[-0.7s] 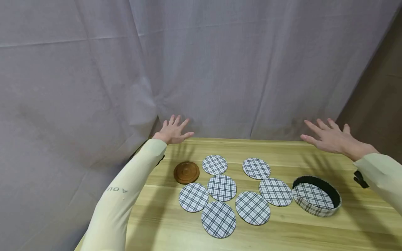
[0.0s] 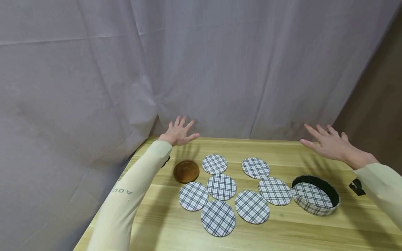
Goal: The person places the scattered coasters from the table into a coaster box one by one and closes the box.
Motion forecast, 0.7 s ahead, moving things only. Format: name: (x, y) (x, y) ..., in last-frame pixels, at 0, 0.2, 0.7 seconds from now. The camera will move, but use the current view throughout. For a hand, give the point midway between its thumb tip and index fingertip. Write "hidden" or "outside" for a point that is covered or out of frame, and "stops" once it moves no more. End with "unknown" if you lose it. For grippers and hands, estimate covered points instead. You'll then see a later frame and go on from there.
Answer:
right hand: (309, 132) (311, 136) (321, 145)

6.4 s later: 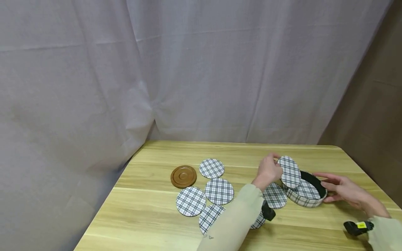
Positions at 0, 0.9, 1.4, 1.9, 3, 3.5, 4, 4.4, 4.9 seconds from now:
round plaid coaster: (288, 172) (303, 184) (307, 186) (302, 189) stops
left hand: (285, 161) (298, 173) (300, 174) (293, 165) (277, 182) (273, 188) (272, 188) (271, 180) (272, 181)

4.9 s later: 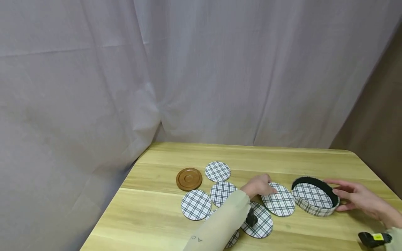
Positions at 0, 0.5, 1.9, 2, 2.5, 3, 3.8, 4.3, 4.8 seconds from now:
round plaid coaster: (278, 199) (281, 189) (309, 187) (310, 188) (315, 192) (313, 197) stops
left hand: (280, 186) (279, 177) (301, 178) (302, 179) (308, 184) (310, 187) (298, 183) (289, 185) (284, 195)

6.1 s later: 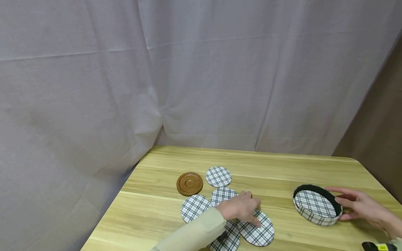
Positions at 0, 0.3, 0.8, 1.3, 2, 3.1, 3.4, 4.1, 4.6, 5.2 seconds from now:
round plaid coaster: (256, 228) (256, 228) (259, 227) (263, 228) (287, 224) (312, 195) (314, 194) (316, 196) (318, 200) (316, 203)
left hand: (266, 217) (267, 217) (270, 217) (273, 210) (282, 206) (297, 189) (301, 190) (305, 193) (307, 197) (303, 193)

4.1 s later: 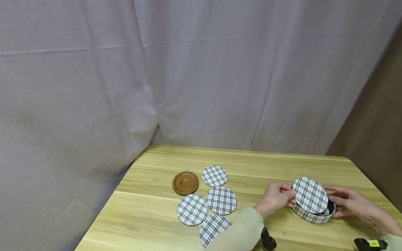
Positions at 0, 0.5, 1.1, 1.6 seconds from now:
left hand: (300, 192) (301, 195) (298, 192) (288, 186)

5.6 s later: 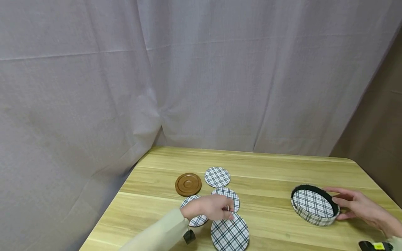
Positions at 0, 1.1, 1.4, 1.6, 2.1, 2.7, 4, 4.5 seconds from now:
round plaid coaster: (230, 233) (264, 208) (269, 202) (275, 199) (288, 193) (297, 187) (315, 200) (314, 203)
left hand: (238, 215) (259, 196) (262, 191) (265, 189) (276, 185) (287, 182) (306, 196) (301, 191)

